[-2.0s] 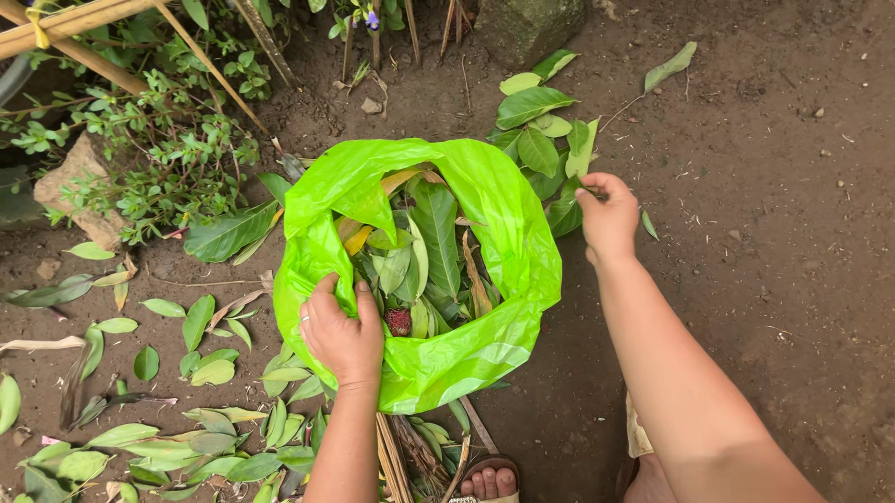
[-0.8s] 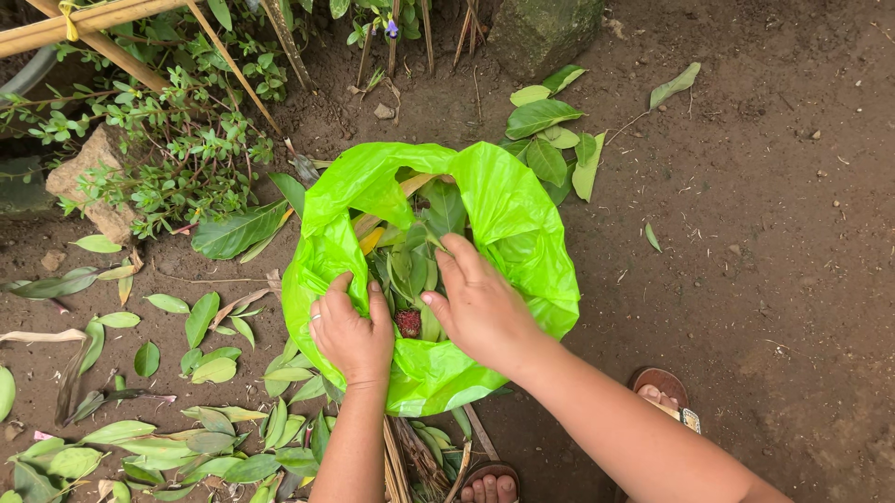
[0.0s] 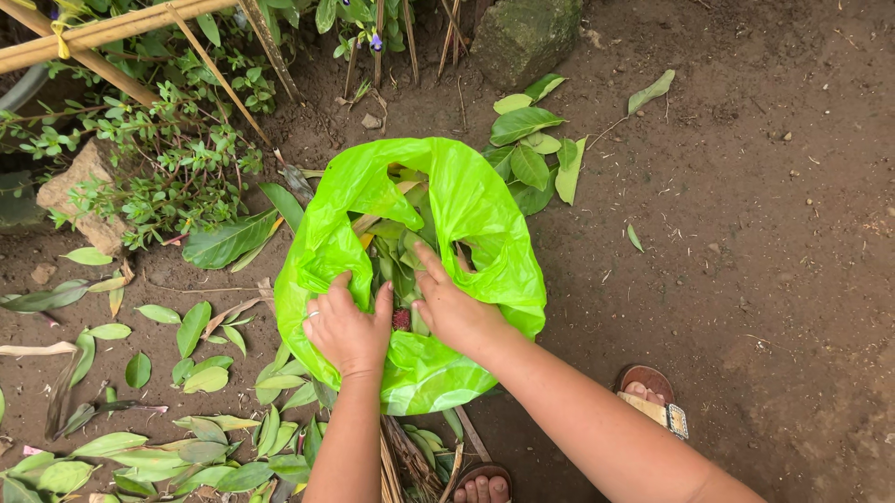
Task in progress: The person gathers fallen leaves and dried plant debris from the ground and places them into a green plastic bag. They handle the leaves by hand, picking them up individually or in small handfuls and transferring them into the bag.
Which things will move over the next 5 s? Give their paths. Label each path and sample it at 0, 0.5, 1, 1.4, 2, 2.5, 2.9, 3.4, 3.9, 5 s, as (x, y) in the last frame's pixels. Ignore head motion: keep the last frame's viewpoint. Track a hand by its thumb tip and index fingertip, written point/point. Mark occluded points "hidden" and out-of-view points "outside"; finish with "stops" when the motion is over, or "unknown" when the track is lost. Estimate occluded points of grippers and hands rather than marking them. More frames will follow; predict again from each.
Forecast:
broad green leaf sprig: (406, 258) (422, 265) stops
curled pale leaf with long stem: (650, 92) (650, 92) (650, 92) (650, 92) (624, 68) (593, 141) (605, 183) (599, 186) (576, 149) (503, 263)
long light green leaf: (569, 170) (569, 170) (569, 170) (569, 170) (569, 170) (569, 170) (569, 170) (569, 170) (559, 174) (498, 264)
left hand: (388, 289)/(345, 276) (383, 307)/(347, 282) (383, 307)/(347, 282) (384, 306)/(347, 281) (383, 304)/(347, 282) (385, 305)/(349, 280) (385, 305)/(347, 278) (385, 304)/(347, 277) (384, 302)/(347, 276) (335, 287)/(310, 279)
right hand: (416, 311)/(421, 283) (565, 260)/(542, 247) (591, 159)/(609, 139) (601, 126)/(621, 106) (628, 109)/(630, 107) (627, 150)/(619, 141) (628, 170)/(626, 179) (595, 183)/(598, 176) (568, 155)/(594, 162) (510, 186)/(495, 180)

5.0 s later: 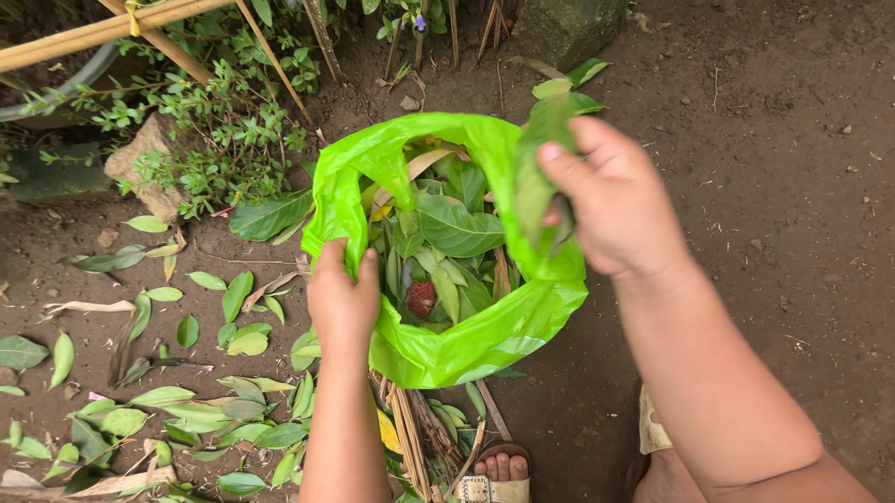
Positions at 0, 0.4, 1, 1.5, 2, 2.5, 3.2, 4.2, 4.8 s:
green plastic bag: (442, 251) (432, 256) (419, 246) (411, 242) (403, 239) stops
curled pale leaf with long stem: (538, 175) (422, 220) hidden hidden hidden hidden hidden hidden hidden
long light green leaf: (533, 196) (420, 251) hidden hidden hidden hidden hidden hidden hidden
twig with green leaves: (580, 105) (580, 105) (580, 105) (580, 105) (580, 105) (616, 159) (623, 247) (510, 248) (471, 263)
large pale veined leaf: hidden hidden hidden hidden hidden (620, 215) (663, 248) stops
left hand: (369, 254)/(346, 245) (326, 276)/(315, 271) (273, 293)/(261, 276) (338, 287)/(299, 257) (563, 306)/(561, 273) (576, 279)/(574, 252) (590, 237)/(586, 229) (491, 271)/(494, 245) (445, 241)/(446, 226)
right hand: (548, 152)/(533, 147) (424, 219)/(406, 207) (414, 255)/(415, 224) (503, 250)/(477, 221) (558, 152)/(560, 141) (640, 187)/(646, 176) (641, 270)/(648, 226) (507, 272)/(521, 278) (488, 267)/(503, 235)

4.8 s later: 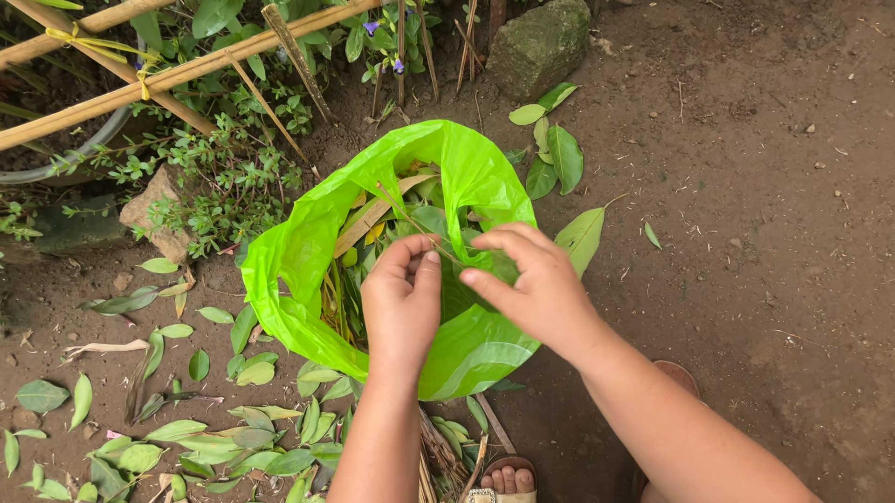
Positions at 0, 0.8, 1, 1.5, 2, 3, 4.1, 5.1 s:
green plastic bag: (392, 260) (392, 260) (392, 260) (392, 260) (404, 258) (415, 260) stops
twig with green leaves: (454, 272) (496, 258) (529, 247) (441, 241) (403, 279) (419, 280) stops
large pale veined leaf: (579, 239) (579, 239) (579, 239) (579, 239) (579, 239) (579, 239) (594, 215) (463, 246)
left hand: (432, 256)/(433, 242) (399, 259)/(397, 250) (400, 265)/(396, 251) (401, 297)/(397, 269) (443, 360)/(440, 355) (467, 369)/(458, 357) (455, 343)/(470, 320) (487, 341)/(470, 338)
right hand: (470, 275)/(482, 245) (502, 259)/(499, 255) (527, 218)/(506, 221) (451, 211)/(439, 212) (388, 254)/(391, 255) (574, 191)/(558, 169) (594, 221)/(606, 199) (498, 254)/(473, 241)

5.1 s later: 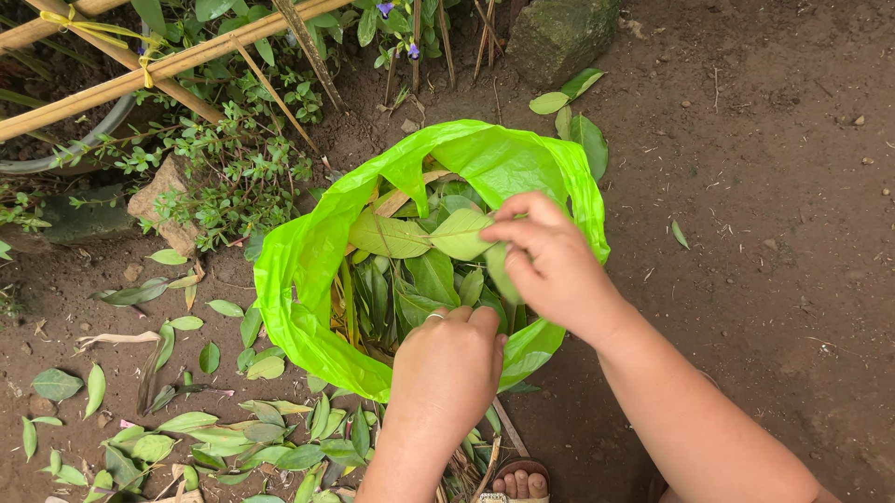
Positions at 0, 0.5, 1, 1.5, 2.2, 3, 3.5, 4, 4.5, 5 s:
green plastic bag: (429, 257) (429, 258) (427, 257) (435, 261) (424, 253) (403, 263) (397, 274) (389, 266) (403, 257) (411, 247)
dark green oval leaf: hidden hidden hidden hidden hidden hidden (548, 194) (568, 180) (465, 224) (462, 222)
small pale oval leaf: (548, 102) (548, 102) (548, 102) (548, 102) (548, 102) (540, 132) stops
left hand: (499, 342)/(481, 339) (493, 323)/(474, 321) (506, 297)/(491, 293) (505, 292)/(489, 293) (657, 329)/(667, 300) (633, 299)/(642, 272) (606, 287)/(617, 251) (570, 302)/(568, 260) (562, 310)/(566, 286) (605, 209)/(624, 193)
right hand: (513, 251)/(487, 237) (527, 270)/(494, 257) (595, 158)/(594, 146) (553, 155)/(596, 133) (533, 134)/(539, 111) (557, 164)/(551, 152) (579, 204)/(578, 186) (602, 203)/(609, 177) (544, 221)/(536, 207) (679, 168)/(667, 162)

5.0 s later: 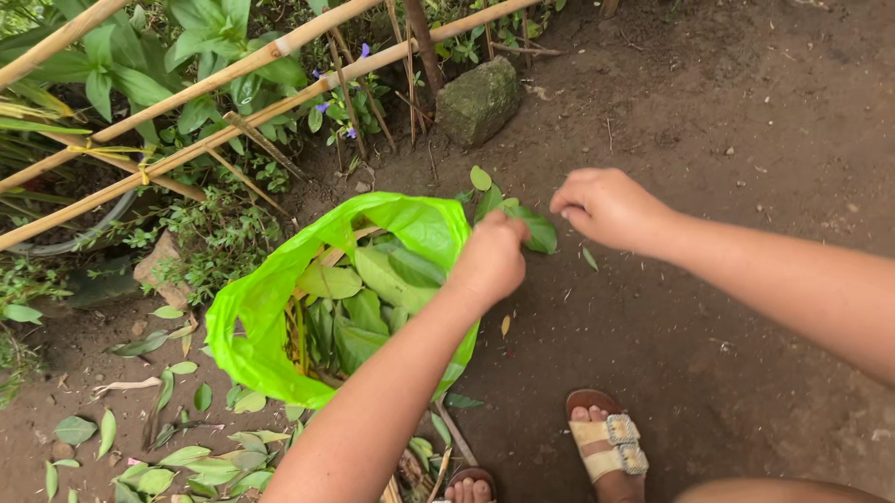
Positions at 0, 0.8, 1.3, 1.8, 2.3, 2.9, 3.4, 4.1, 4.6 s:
broad dark green leaf: (533, 229) (539, 223) (537, 209) (476, 195) (412, 255) (419, 235) stops
small bunch of green leaves: (492, 204) (492, 204) (492, 204) (492, 204) (492, 204) (492, 204) (511, 204) (513, 208) (526, 195)
left hand: (511, 252)/(527, 237) (550, 267)/(537, 251) (558, 245)/(547, 237) (503, 232)/(496, 221) (411, 274)/(400, 253) (565, 196)/(548, 175) (524, 224)/(490, 208) (506, 226)/(500, 217) (524, 216)/(502, 191)
right hand: (568, 212)/(559, 207) (558, 248)/(554, 228) (568, 238)/(554, 227) (578, 230)/(561, 222) (574, 252)/(568, 242) (575, 265)/(568, 246) (592, 263)/(575, 244) (592, 262)/(573, 247) (586, 261)/(567, 247)

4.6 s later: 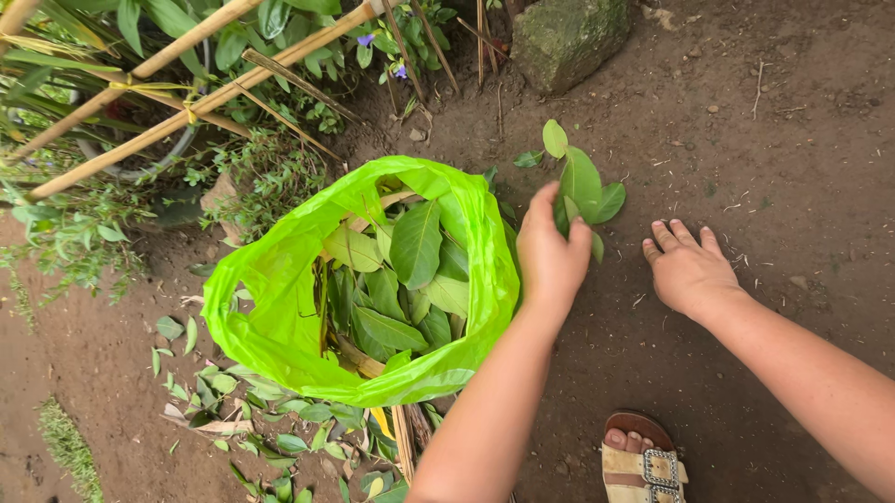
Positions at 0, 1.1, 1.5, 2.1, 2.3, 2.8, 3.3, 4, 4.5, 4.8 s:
small bunch of green leaves: (579, 193) (404, 263) (410, 273) (427, 256) (426, 257) (415, 256) stops
small round green leaf: (608, 203) (605, 214) (607, 204) (554, 178) (527, 181) (401, 272) hidden hidden hidden hidden
small pale oval leaf: (554, 138) (554, 138) (554, 138) (554, 138) (554, 138) (554, 138) (554, 138) (554, 138) (554, 138) (536, 148)
left hand: (574, 217)/(549, 181) (391, 278)/(385, 279) (391, 288)/(381, 258) (404, 295)/(374, 248) (410, 298)/(384, 257) (406, 308)/(370, 274) (404, 303)/(375, 283) (393, 293)/(378, 277) (401, 292)/(387, 273) (403, 295)/(391, 276)
right hand: (669, 266)/(649, 239) (629, 211)/(595, 192) (627, 206)/(609, 195) (564, 178)/(567, 164) (541, 197)/(530, 183) (439, 323)/(411, 284) (447, 342)/(425, 329) (564, 175)/(562, 149) (526, 188)/(524, 156) (525, 192)/(530, 160)

